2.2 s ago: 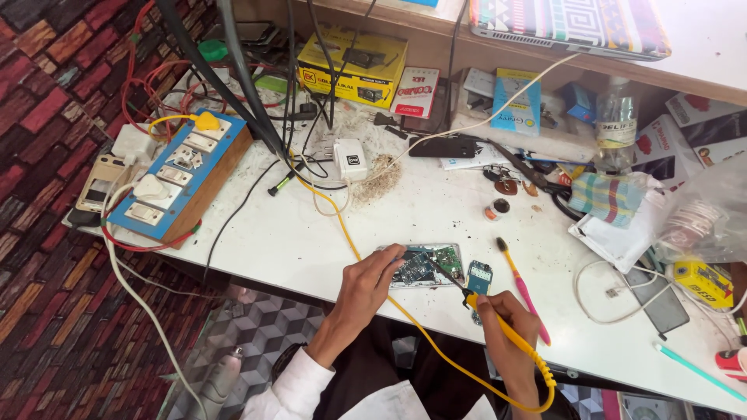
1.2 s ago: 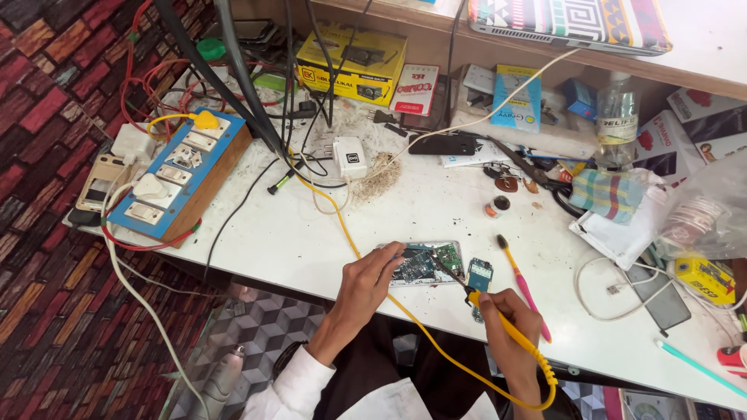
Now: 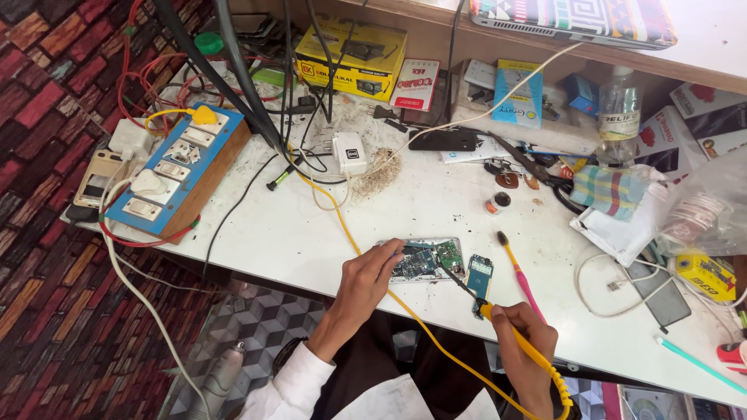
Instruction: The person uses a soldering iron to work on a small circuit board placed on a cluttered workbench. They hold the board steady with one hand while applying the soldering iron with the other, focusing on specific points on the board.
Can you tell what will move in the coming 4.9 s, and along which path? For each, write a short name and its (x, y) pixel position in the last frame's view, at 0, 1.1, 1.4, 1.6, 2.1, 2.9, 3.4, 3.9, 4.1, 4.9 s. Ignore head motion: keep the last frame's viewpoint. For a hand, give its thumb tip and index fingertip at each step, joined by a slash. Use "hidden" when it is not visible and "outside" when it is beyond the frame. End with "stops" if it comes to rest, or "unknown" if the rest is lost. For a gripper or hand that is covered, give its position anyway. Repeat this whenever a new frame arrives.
right hand: (498, 311)/(498, 320) (492, 317)/(490, 328) (494, 313)/(493, 326) (496, 314)/(494, 327) (494, 312)/(493, 327) stops

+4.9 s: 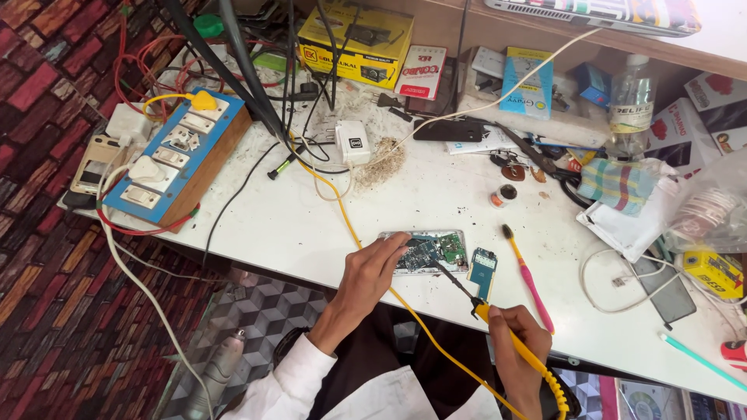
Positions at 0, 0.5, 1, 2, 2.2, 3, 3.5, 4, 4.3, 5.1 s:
right hand: (493, 311)/(491, 324) (491, 312)/(489, 327) (493, 314)/(490, 326) (498, 302)/(497, 316) (491, 296)/(491, 314) (494, 299)/(493, 314) (493, 302)/(492, 316) (499, 310)/(497, 326) stops

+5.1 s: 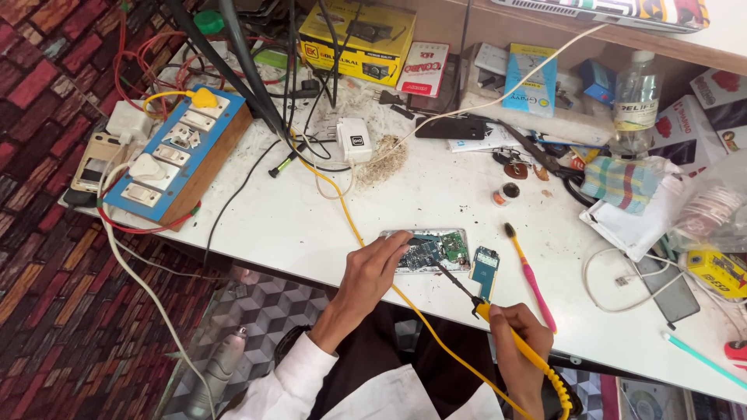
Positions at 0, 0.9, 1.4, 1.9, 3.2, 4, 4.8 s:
right hand: (495, 310)/(493, 324) (493, 313)/(492, 327) (491, 309)/(489, 322) (492, 310)/(490, 323) (490, 303)/(488, 315) (488, 298)/(487, 308) (484, 297)/(484, 310)

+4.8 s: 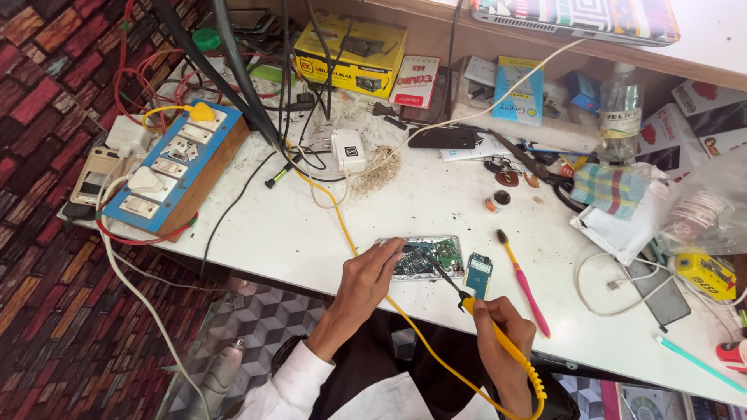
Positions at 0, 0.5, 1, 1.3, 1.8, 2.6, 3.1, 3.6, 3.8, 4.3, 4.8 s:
yellow soldering iron: (486, 320) (485, 317) (490, 311) (487, 303) (490, 305) (490, 319) (489, 317) (486, 315) (491, 314) (486, 314) (485, 312)
right hand: (479, 302)/(480, 315) (473, 302)/(475, 308) (484, 295)/(483, 308) (479, 287)/(480, 300) (482, 289)/(483, 300) (484, 303)/(484, 314) (482, 301)/(483, 311) (479, 299)/(480, 310) (483, 296)/(484, 311) (479, 298)/(480, 308) (477, 297)/(480, 307)

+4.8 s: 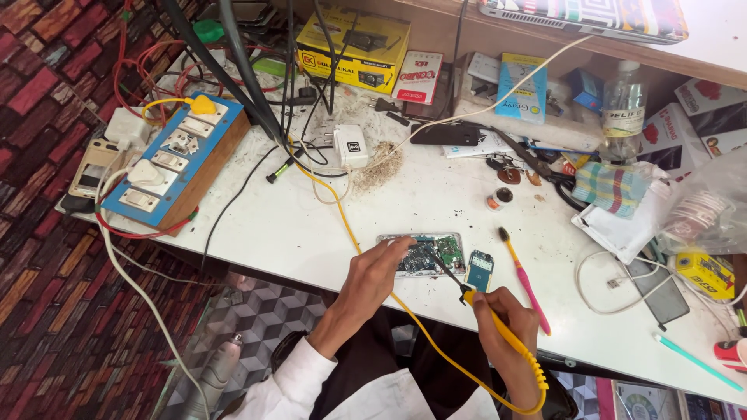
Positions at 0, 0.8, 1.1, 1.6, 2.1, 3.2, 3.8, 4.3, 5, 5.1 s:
yellow soldering iron: (487, 310) (491, 309) (496, 317) (491, 315) (492, 317) (493, 318) (493, 328) (493, 328) (494, 310) (492, 307)
right hand: (479, 295)/(482, 305) (484, 293)/(486, 303) (488, 301)/(489, 309) (483, 300)/(484, 306) (483, 301)/(483, 308) (487, 302)/(486, 314) (487, 313)/(487, 323) (488, 314)/(486, 324) (487, 294)/(486, 308) (485, 291)/(483, 305)

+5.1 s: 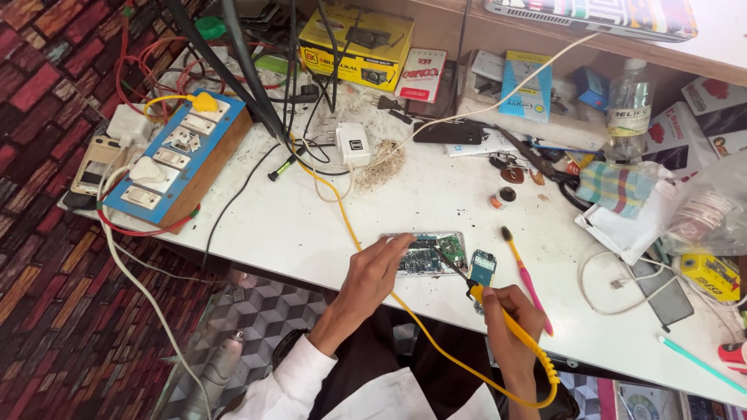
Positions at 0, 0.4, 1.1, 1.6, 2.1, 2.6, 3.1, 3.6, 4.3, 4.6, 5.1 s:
yellow soldering iron: (495, 307) (500, 307) (497, 307) (499, 332) stops
right hand: (488, 290)/(486, 305) (492, 290)/(492, 306) (490, 291)/(488, 305) (493, 315)/(491, 325) stops

